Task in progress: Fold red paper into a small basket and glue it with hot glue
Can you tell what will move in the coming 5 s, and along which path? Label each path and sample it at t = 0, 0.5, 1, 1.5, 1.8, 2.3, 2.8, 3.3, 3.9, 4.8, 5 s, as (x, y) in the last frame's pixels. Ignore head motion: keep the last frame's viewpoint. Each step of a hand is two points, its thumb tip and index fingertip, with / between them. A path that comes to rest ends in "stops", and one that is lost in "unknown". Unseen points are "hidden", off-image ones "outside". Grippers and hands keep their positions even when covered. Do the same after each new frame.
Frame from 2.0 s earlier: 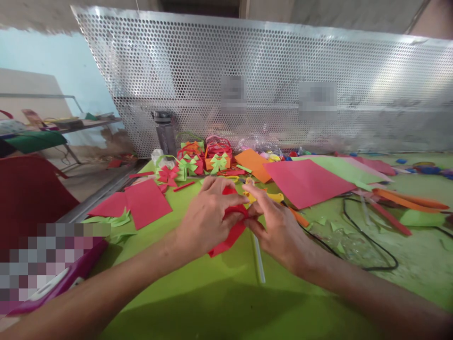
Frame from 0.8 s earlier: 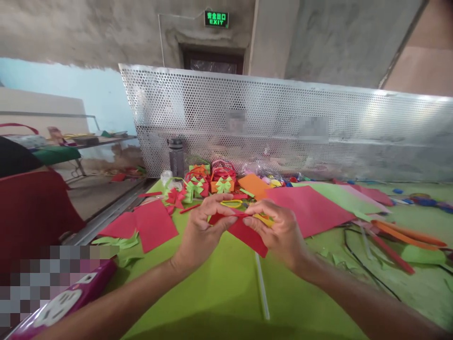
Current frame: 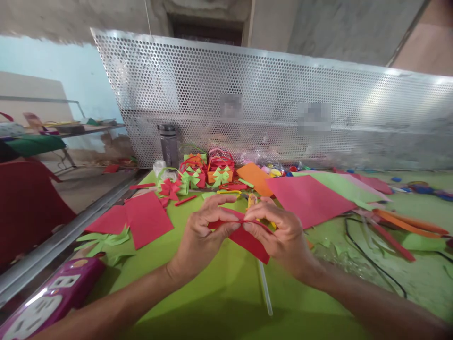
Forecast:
red paper basket: (244, 236) (246, 241) (245, 244) (246, 236) (244, 243) (235, 222) (227, 228) (224, 228) (228, 222) (226, 218) (226, 218)
yellow hot glue gun: (253, 203) (253, 203) (253, 203) (253, 203) (253, 203) (253, 203) (258, 209) (271, 179) (258, 206) (263, 206) (263, 210)
left hand: (238, 223)/(242, 226) (240, 224)/(245, 232) (237, 225)/(243, 230) (229, 217)/(234, 217) (237, 222)/(241, 227) (227, 209)/(232, 210) (220, 213)/(226, 215) (216, 212)/(223, 217) (221, 215)/(224, 215) (223, 223)/(228, 209) (220, 226)/(230, 200)
right hand: (244, 224)/(245, 226) (247, 225)/(251, 235) (246, 225)/(246, 235) (251, 219)/(252, 227) (248, 222)/(247, 229) (265, 201)/(265, 199) (273, 215)/(263, 206) (262, 194)/(262, 193) (257, 229)/(253, 220) (267, 228)/(260, 219) (270, 234)/(265, 229)

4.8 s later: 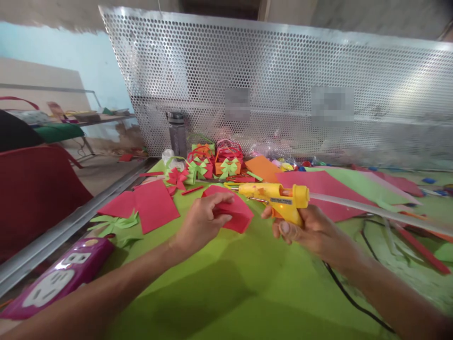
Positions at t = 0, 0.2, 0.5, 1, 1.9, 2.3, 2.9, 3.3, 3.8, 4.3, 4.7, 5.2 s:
red paper basket: (232, 210) (232, 210) (233, 211) (232, 211) (231, 211) (227, 212) (229, 211) (222, 194) (220, 191) stops
yellow hot glue gun: (277, 198) (277, 203) (281, 211) (282, 210) (284, 208) (284, 206) (285, 203) (288, 206) (287, 209) stops
left hand: (228, 215)/(235, 201) (226, 217)/(237, 192) (223, 217)/(241, 186) (225, 211)/(225, 178) (230, 215)/(232, 221) (230, 219)/(229, 224) (231, 217)/(231, 218) stops
right hand: (277, 223)/(269, 214) (280, 230)/(274, 224) (287, 243)/(283, 235) unknown

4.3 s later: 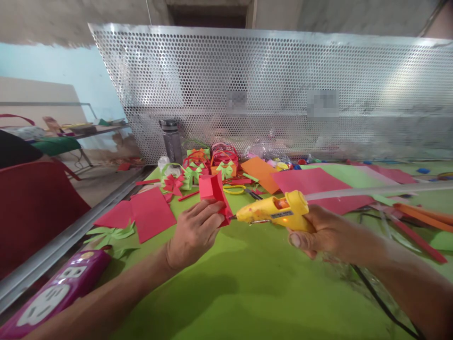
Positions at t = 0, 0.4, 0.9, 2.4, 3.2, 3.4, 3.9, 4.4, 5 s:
red paper basket: (214, 195) (214, 196) (212, 195) (215, 196) (216, 203) (210, 201) (232, 219) (229, 230) (232, 235)
yellow hot glue gun: (277, 210) (277, 211) (276, 210) hidden (269, 196) (266, 207) (264, 215) (262, 210) (262, 210)
left hand: (222, 218)/(224, 222) (221, 219)/(223, 222) (222, 218)/(224, 221) (221, 217)/(224, 221) (220, 210)/(218, 216) (218, 208)/(215, 215) (232, 225)/(230, 233) (241, 236)/(241, 245) (238, 230)/(233, 241)

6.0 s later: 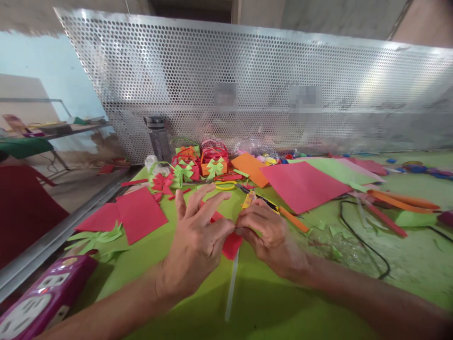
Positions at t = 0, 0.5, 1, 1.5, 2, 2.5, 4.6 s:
red paper basket: (231, 243) (232, 244) (232, 242) (222, 230) (230, 244) (219, 220) (218, 234)
yellow hot glue gun: (250, 201) (250, 201) (250, 201) (250, 201) (250, 201) (250, 201) (253, 245)
left hand: (224, 221)/(234, 233) (227, 220)/(234, 230) (226, 219)/(239, 224) (208, 188)/(216, 196) (218, 211)/(225, 214) (200, 194)/(206, 191) (207, 202)/(208, 205)
right hand: (238, 226)/(239, 238) (238, 224)/(238, 233) (241, 222)/(240, 233) (253, 204)/(254, 208) (246, 210)/(250, 213) (258, 206)/(263, 205) (268, 244)/(260, 247)

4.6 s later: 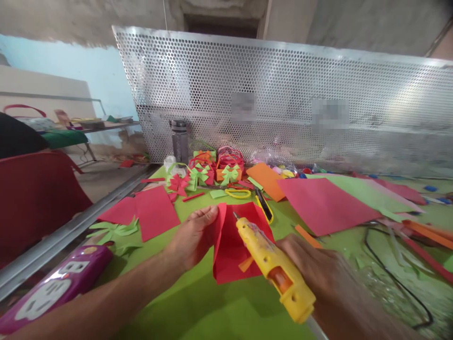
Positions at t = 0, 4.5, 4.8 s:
red paper basket: (234, 246) (231, 258) (231, 258)
yellow hot glue gun: (273, 264) hidden (282, 268)
left hand: (224, 209)/(225, 212) (229, 215)/(230, 222) (228, 215)/(229, 224)

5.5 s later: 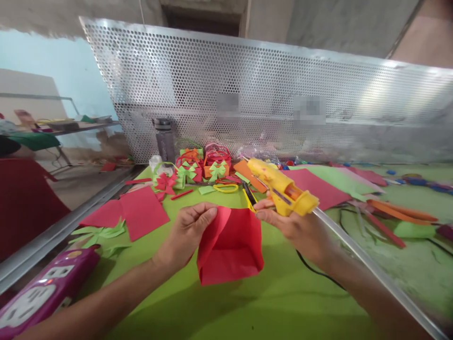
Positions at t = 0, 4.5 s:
left hand: (220, 212)/(223, 220) (237, 227)/(226, 205)

